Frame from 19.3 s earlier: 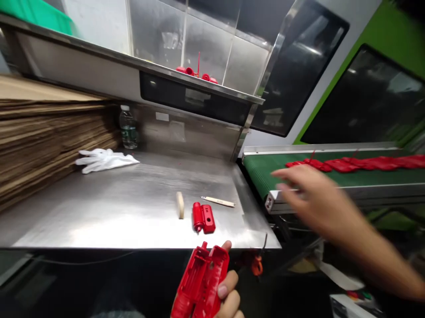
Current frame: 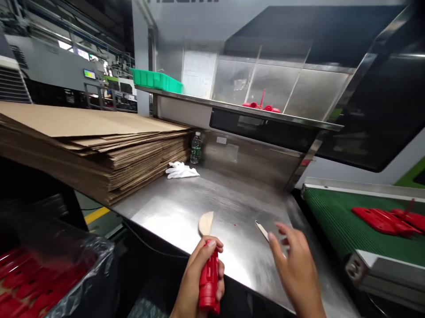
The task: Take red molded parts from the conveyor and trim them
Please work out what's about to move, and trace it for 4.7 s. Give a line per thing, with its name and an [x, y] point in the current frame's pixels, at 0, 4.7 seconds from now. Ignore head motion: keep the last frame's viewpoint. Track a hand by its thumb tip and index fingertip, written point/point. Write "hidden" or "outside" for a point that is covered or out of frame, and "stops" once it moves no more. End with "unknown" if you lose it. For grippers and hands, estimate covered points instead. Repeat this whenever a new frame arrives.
red molded plastic housing: [209, 278] [165, 261]
left hand: [213, 239]/[222, 247] [149, 238]/[177, 231]

